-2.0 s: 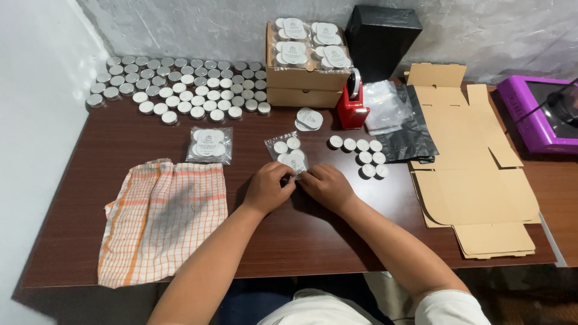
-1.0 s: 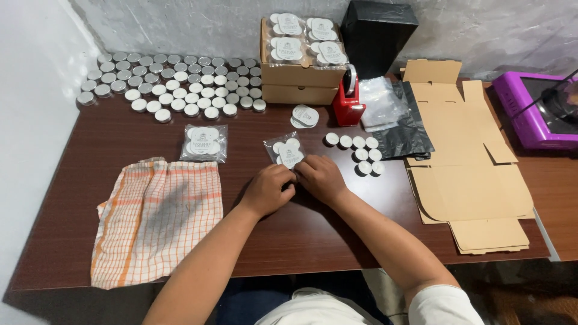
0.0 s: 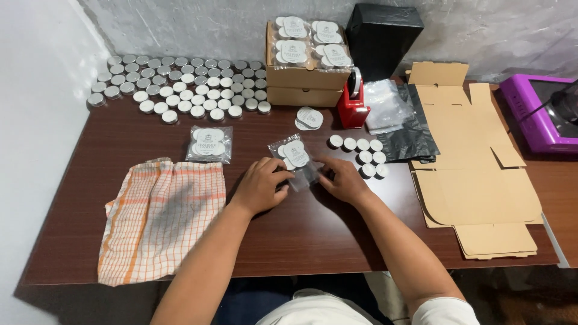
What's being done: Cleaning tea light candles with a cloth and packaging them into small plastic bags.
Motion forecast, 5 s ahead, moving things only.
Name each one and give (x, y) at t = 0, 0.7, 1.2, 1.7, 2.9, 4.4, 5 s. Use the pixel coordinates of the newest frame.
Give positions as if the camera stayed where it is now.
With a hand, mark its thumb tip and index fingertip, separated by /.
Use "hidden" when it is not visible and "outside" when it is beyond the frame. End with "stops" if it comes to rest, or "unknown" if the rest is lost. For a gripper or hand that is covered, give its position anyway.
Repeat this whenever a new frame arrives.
clear bag of tea lights with label: (293, 158) (293, 156) (302, 160) (309, 177) (301, 169) (302, 177) (301, 180)
left hand: (284, 188)/(289, 179) (287, 182)/(291, 178) (290, 171)/(296, 169) (311, 185)/(304, 168) (293, 169)/(297, 162) (291, 169)/(293, 164) (288, 168)/(289, 163)
right hand: (320, 178)/(314, 161) (324, 177)/(317, 164) (321, 164)/(320, 162) (323, 160)/(323, 157) (316, 167)/(313, 161) stops

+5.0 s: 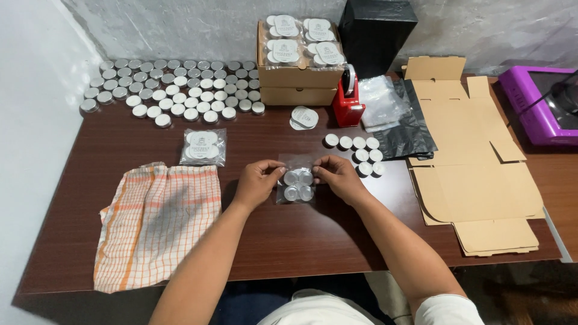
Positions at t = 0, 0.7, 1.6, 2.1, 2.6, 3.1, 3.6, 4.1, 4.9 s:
piece of clear tape: hidden hidden hidden hidden hidden hidden hidden (357, 108) (307, 174)
left hand: (283, 169)/(284, 163) (281, 179)/(285, 168) (282, 188)/(279, 185) (292, 201)/(285, 190) (297, 204)/(296, 195) (296, 203)/(294, 196) (296, 203)/(293, 197) (297, 202)/(295, 196) (300, 198)/(297, 192)
right hand: (311, 169)/(312, 166) (314, 175)/(313, 169) (315, 184)/(315, 180) (316, 189)/(313, 185) (316, 191)/(312, 187) (363, 97)/(364, 95) (361, 98)/(358, 101) (359, 111)/(357, 115) (308, 175)/(307, 175)

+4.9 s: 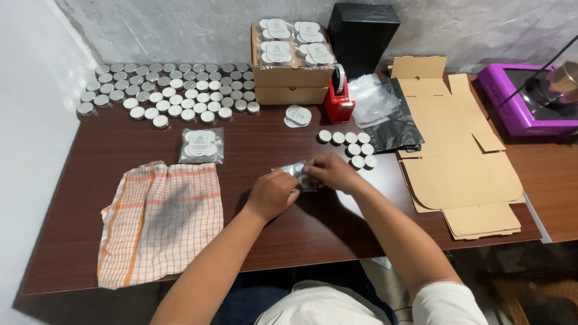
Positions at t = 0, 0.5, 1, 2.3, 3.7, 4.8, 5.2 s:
clear bag of tea lights with label: (298, 177) (295, 178) (295, 178) (297, 179) (293, 166) (303, 152) (263, 151)
left hand: (297, 193)/(294, 186) (291, 193)/(291, 187) (297, 192)/(292, 184) (286, 196)/(297, 164) (275, 158)/(285, 159) (292, 173)/(292, 178) (301, 231)/(307, 224)
right hand: (304, 169)/(303, 170) (299, 173)/(303, 168) (300, 174)/(307, 167) (302, 184)/(300, 158) (309, 160)/(299, 159) (314, 157)/(314, 155) (271, 155)/(282, 135)

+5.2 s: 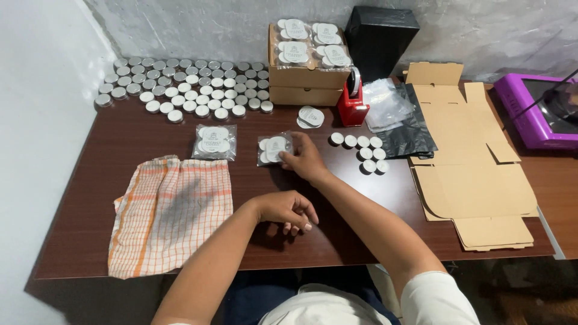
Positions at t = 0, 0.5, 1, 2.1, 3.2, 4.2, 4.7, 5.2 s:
clear bag of tea lights with label: (275, 149) (251, 140) stops
small clear plastic bag: hidden hidden hidden (382, 106) (380, 110) (383, 113) (314, 170) (304, 158)
left hand: (310, 230)/(316, 224) (310, 232)/(312, 220) (309, 229)/(313, 218) (307, 230)/(314, 217) (308, 231)/(314, 216) (312, 211)/(315, 195) (298, 171)/(298, 165) (289, 162)/(280, 163)
right hand: (282, 153)/(294, 133) (257, 144)/(266, 133) (293, 152)/(293, 146) (389, 120)/(388, 118) (387, 111)/(386, 115) (404, 102)/(397, 98) (332, 152)/(327, 148) (321, 160)/(325, 143)

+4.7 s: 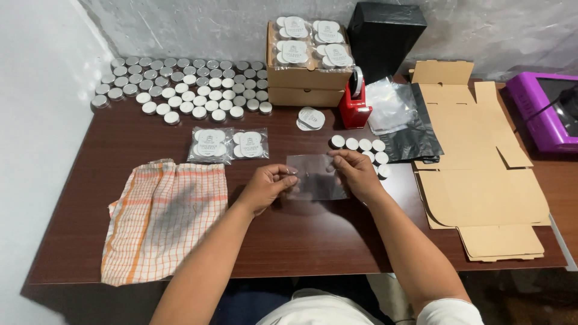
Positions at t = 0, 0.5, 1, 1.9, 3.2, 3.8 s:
small clear plastic bag: (315, 177) (305, 164) (300, 159) (300, 159) (292, 162) (291, 166)
left hand: (298, 178)/(298, 171) (289, 169)/(280, 169) (308, 178)/(300, 181) (284, 192)/(285, 180) (292, 187)/(290, 186) (290, 185)/(289, 183)
right hand: (334, 158)/(328, 154) (322, 167)/(326, 149) (299, 190)/(301, 166) (302, 189)/(301, 180) (307, 181)/(303, 178) (305, 185)/(303, 172)

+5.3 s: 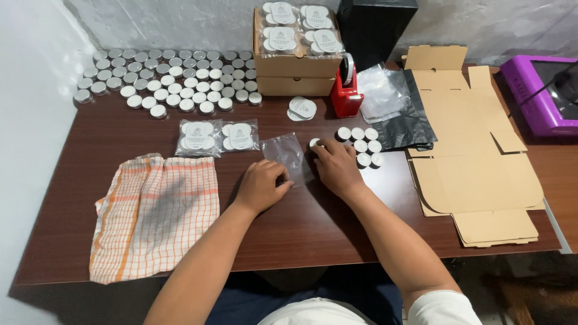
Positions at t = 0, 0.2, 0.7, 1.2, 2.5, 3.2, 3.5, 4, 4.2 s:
small clear plastic bag: (285, 157) (285, 157) (284, 155) (283, 153) (287, 150) (287, 151) (286, 150) (282, 146) (281, 144)
white tea light candle: (315, 144) (312, 152) (298, 181) (298, 176) (301, 159) (297, 155) (297, 155) (297, 155) (291, 153)
white tea light candle: (344, 134) (344, 134) (344, 134) (344, 134) (344, 134) (341, 134) (322, 156) (296, 171) (292, 168)
right hand: (317, 161)/(314, 149) (314, 162)/(316, 157) (299, 189)/(300, 181) (300, 184)/(303, 178) (309, 172)/(308, 161) (334, 158)/(334, 137) (322, 163)/(317, 151) (298, 180)/(298, 175) (297, 177)/(296, 176)

